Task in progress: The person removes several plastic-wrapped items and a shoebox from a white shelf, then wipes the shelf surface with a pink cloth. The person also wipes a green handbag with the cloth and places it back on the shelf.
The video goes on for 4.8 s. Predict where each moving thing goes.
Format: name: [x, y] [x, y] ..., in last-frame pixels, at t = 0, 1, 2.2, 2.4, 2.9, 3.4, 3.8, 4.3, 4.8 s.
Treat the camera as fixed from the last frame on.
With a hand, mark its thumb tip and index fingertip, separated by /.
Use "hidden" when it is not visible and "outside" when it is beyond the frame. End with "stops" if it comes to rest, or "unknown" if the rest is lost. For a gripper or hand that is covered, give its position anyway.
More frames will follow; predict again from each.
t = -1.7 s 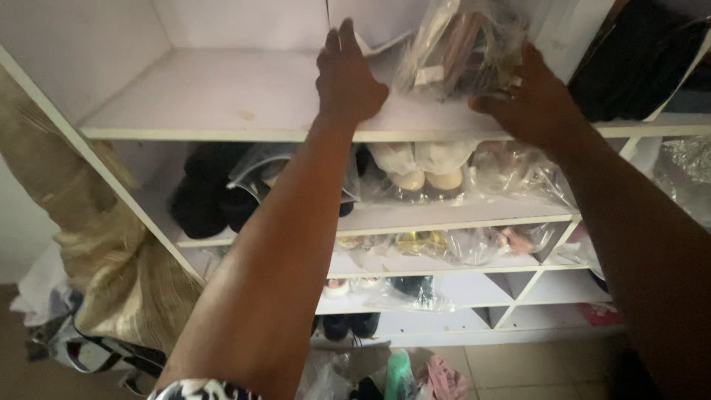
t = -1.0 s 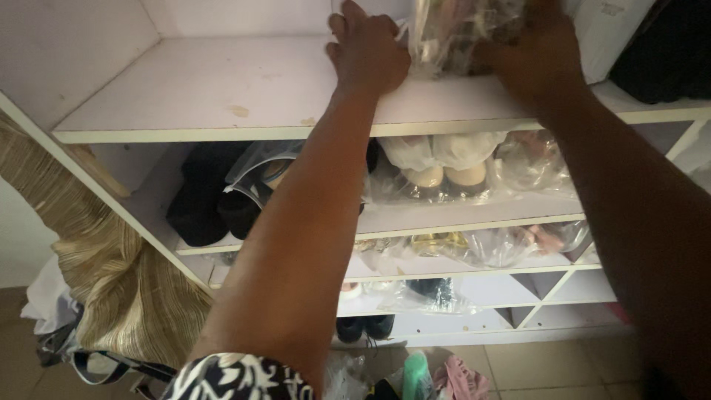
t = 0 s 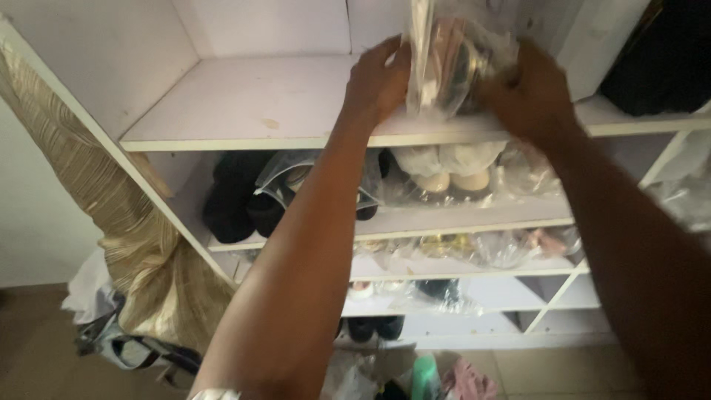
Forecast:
clear plastic-wrapped bundle: [455, 61] [490, 222] [400, 366] [401, 369] [393, 364] [411, 373] stops
left hand: [405, 49]/[403, 41] [426, 270]/[421, 228] [374, 370]/[376, 363] [381, 382]/[380, 371] [398, 388]/[384, 362] [421, 334]/[408, 290] [519, 278]/[493, 198] [563, 167]/[552, 88] [545, 116]/[518, 40]
right hand: [481, 86]/[499, 65] [481, 327]/[525, 239] outside/[410, 365] outside/[410, 373] outside/[414, 376] [424, 339]/[423, 299] [501, 293]/[508, 223] [583, 177]/[606, 110] [589, 85]/[624, 22]

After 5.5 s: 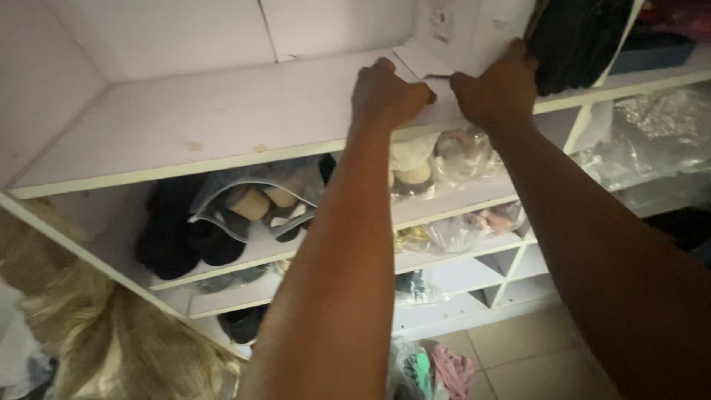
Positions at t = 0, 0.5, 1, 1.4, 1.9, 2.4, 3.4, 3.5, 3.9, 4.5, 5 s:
white cardboard box: [472, 33] [447, 42] [454, 32] [460, 30] [513, 46] [562, 137] outside [411, 391] [401, 372] [404, 386] [383, 371]
left hand: [430, 98]/[385, 66] [420, 93]/[376, 52] [414, 91]/[358, 45] [422, 63]/[368, 50] [457, 91]/[380, 65] [471, 179]/[393, 122] [366, 384]/[363, 342] [364, 380]/[359, 344] [369, 366]/[366, 347] [377, 377]/[375, 374] [379, 394]/[372, 383]
right hand: [456, 84]/[511, 50] [434, 70]/[492, 18] [449, 53]/[511, 24] [456, 69]/[501, 13] [517, 110]/[549, 70] [581, 195]/[589, 143] outside/[465, 357] outside/[456, 357] [444, 389]/[436, 357] [431, 395]/[434, 387] outside/[422, 389]

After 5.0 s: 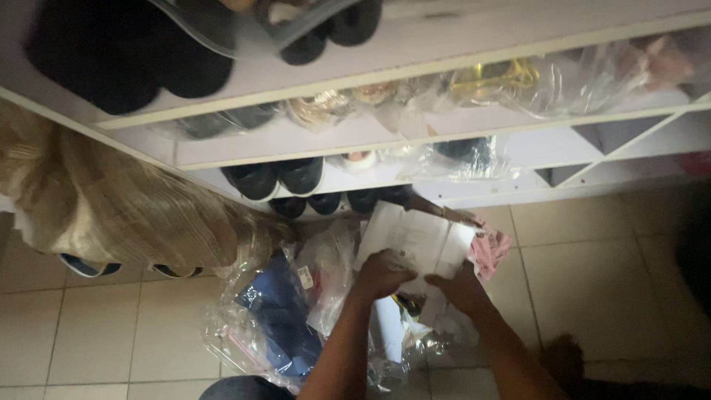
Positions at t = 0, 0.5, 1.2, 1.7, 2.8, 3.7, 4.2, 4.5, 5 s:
left hand: [412, 275]/[404, 260] [408, 258]/[381, 221] outside/[708, 55] unknown
right hand: [427, 280]/[456, 266] [464, 260]/[488, 228] outside unknown

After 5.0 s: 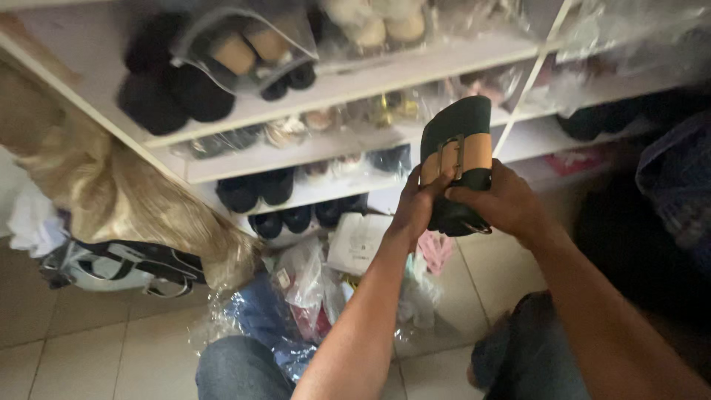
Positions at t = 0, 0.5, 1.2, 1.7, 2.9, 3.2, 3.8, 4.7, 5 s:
dark green handbag with tan buckle strap: [458, 163] [462, 212] [461, 243] [461, 250] [457, 258] stops
pink cloth: [434, 251] [434, 251] [434, 251] [428, 232] [438, 217] [436, 162] [391, 10] outside outside
left hand: [448, 172]/[439, 165] [459, 226]/[454, 223] [465, 252]/[462, 249] [443, 244]/[431, 219] [438, 206]/[440, 206] [428, 172]/[404, 141] [301, 151]/[249, 69] outside outside
right hand: [450, 193]/[468, 178] [460, 215]/[480, 214] [448, 263]/[467, 263] [451, 256]/[467, 257] [438, 223]/[442, 212] [441, 174]/[441, 155] outside outside outside

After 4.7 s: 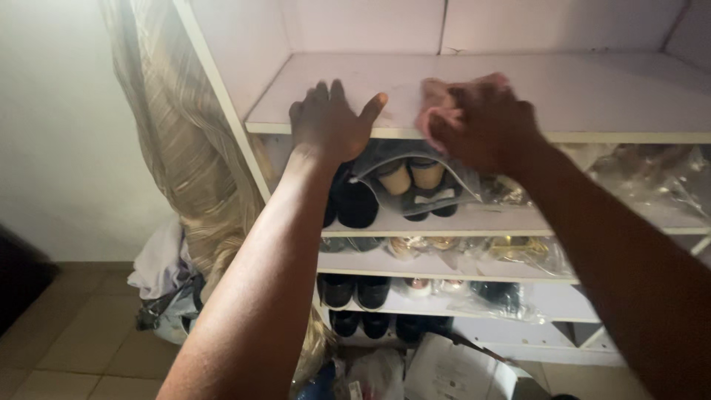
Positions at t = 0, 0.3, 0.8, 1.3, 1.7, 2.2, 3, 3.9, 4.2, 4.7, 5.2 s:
pink cloth: [455, 106] [381, 104] hidden hidden hidden [357, 56] [384, 84] [512, 100] [631, 101] [695, 88] [643, 53]
left hand: [384, 99]/[335, 76] [354, 93]/[316, 81] [302, 62]/[278, 36] [321, 58]/[282, 42] [320, 52]/[285, 43] [335, 72]/[296, 78] [324, 73]/[304, 91] [504, 96]/[476, 82] [612, 104]/[565, 81] [633, 107]/[572, 80] [640, 99]/[578, 73]
right hand: [433, 121]/[451, 93] [366, 119]/[375, 91] [274, 127]/[282, 116] [313, 96]/[314, 81] [325, 82]/[322, 71] [362, 73]/[362, 70] [384, 98]/[403, 113] [520, 129]/[522, 120] [643, 128]/[634, 100] [688, 110]/outside [636, 64]/[641, 72]

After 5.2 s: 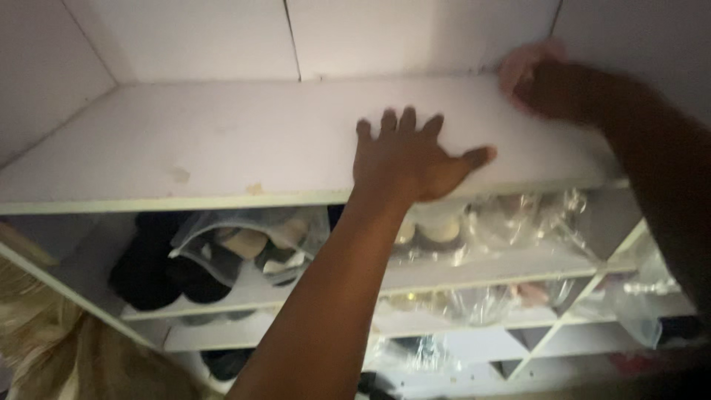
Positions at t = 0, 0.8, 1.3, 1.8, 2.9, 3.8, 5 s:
pink cloth: [526, 72] [513, 63] [465, 76] [340, 76] [597, 131] [402, 194] outside
left hand: [495, 148]/[440, 108] [484, 147]/[432, 115] [470, 130]/[425, 104] [294, 138]/[263, 122] [324, 148]/[289, 146] [250, 186]/[255, 171] outside
right hand: [519, 84]/[529, 92] [501, 83]/[515, 97] [465, 96]/[475, 110] [329, 90]/[347, 115] [536, 151]/[535, 126] [390, 241]/[386, 218] outside

